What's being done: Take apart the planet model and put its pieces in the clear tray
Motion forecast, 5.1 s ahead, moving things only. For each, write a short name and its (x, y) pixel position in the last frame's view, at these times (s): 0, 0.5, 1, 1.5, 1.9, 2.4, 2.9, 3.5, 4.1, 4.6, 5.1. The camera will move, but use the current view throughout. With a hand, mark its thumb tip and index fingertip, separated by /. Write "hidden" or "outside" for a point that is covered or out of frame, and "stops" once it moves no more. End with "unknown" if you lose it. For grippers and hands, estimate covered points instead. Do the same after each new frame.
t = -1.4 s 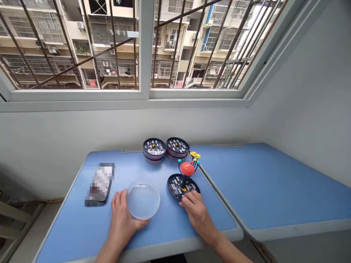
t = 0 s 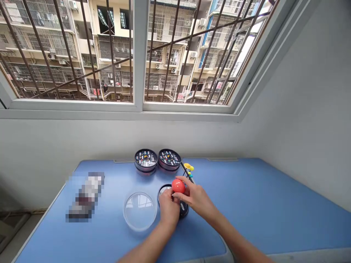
black round planet model base: (173, 201) (174, 202) (175, 204) (176, 204) (179, 204) (180, 205) (181, 205) (184, 210) (184, 215) (184, 215) (186, 217)
red sun half shell: (177, 187) (180, 189) (180, 189) (180, 191) (181, 191) (181, 192) (184, 192) (185, 195) (188, 201) (187, 200) (189, 206)
red sun half shell: (179, 184) (182, 186) (182, 186) (183, 188) (185, 189) (185, 189) (188, 190) (190, 195) (194, 202) (194, 196) (195, 207)
left hand: (177, 194)/(182, 195) (175, 196)/(182, 199) (175, 196)/(182, 200) (176, 200)/(183, 200) (179, 200)/(184, 200) (180, 200)/(184, 201) (183, 200)/(186, 203) (186, 199)/(188, 205) (187, 201)/(189, 208) (187, 203)/(190, 209) (188, 206)/(190, 214)
right hand: (176, 192)/(175, 182) (176, 192)/(177, 186) (177, 191)/(177, 185) (178, 193)/(179, 186) (177, 197)/(179, 187) (178, 196)/(180, 193) (186, 198)/(185, 195) (186, 202)/(184, 195) (191, 201)/(189, 198) (197, 210)/(189, 199) (193, 199)/(190, 206)

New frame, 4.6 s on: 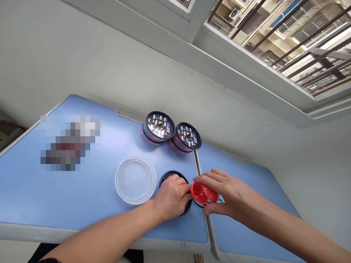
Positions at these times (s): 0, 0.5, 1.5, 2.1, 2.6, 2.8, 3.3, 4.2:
black round planet model base: (175, 192) (177, 194) (176, 193) (176, 192) (176, 192) (176, 192) (176, 192) (186, 197)
red sun half shell: (199, 193) (200, 202) (224, 216) (112, 188) (126, 184) (118, 178) stops
red sun half shell: (211, 194) (207, 206) (232, 216) (143, 194) (142, 186) (134, 182) stops
left hand: (193, 193)/(192, 198) (191, 194)/(190, 202) (192, 204)/(196, 197) (119, 203)/(119, 180) (122, 194)/(124, 188) (114, 187)/(119, 182) (168, 213)/(173, 206) (179, 199)/(181, 201)
right hand: (205, 205)/(202, 194) (206, 195)/(199, 200) (222, 238)/(211, 197) (129, 206)/(141, 201) (132, 202)/(137, 193) (129, 202)/(135, 188) (206, 195)/(199, 193) (216, 199)/(212, 207)

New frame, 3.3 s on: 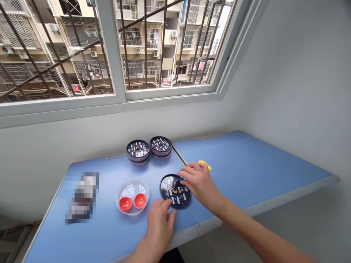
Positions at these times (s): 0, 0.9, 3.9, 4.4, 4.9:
short black planet arm: hidden hidden (141, 250) outside (101, 215)
left hand: (171, 209)/(175, 202) (174, 194)/(178, 195) (115, 261)/outside outside (109, 214)/(113, 221)
right hand: (183, 178)/(179, 180) (177, 175)/(176, 181) (143, 239)/(145, 252) (132, 251)/(136, 256) (147, 216)/(153, 225)

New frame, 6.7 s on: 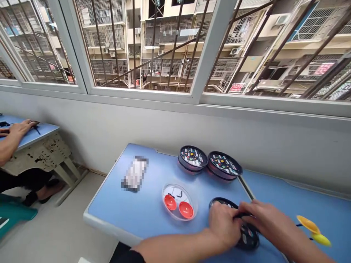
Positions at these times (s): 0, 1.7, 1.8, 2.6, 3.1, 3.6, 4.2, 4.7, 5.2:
curved black planet arm: hidden (178, 260) outside outside outside outside (175, 191) (179, 191) (176, 192)
small teal planet bead: hidden hidden hidden outside outside hidden hidden hidden (183, 194)
left hand: (243, 220)/(246, 217) (179, 258)/outside (178, 251)/outside outside outside outside (173, 190)/(179, 192) (173, 186)/(180, 190) (219, 235)/(226, 238)

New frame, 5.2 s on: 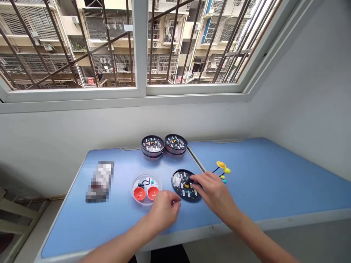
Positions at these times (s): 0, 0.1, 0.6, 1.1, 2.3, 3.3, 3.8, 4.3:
curved black planet arm: hidden hidden hidden hidden (150, 219) (157, 254) (149, 262) (135, 227)
left hand: (178, 204)/(183, 203) (182, 205)/(188, 204) (194, 206)/(195, 190) (192, 199)/(193, 182) (150, 223)/(153, 227) (140, 246)/outside (142, 259)/outside (134, 220)/(135, 237)
right hand: (192, 183)/(189, 182) (196, 178)/(191, 176) (193, 177)/(190, 180) (194, 171)/(193, 174) (151, 214)/(156, 225) (160, 249)/(168, 253) unknown

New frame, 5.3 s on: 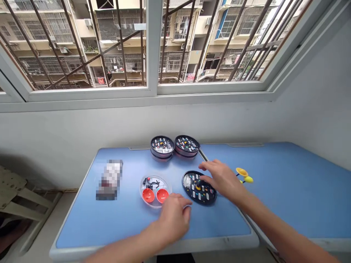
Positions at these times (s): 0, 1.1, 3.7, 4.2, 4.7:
long black planet arm: hidden hidden hidden outside (136, 219)
left hand: (186, 205)/(193, 205) (200, 194)/(206, 197) outside outside (141, 204)/(146, 212)
right hand: (202, 176)/(198, 174) (208, 190)/(200, 196) unknown

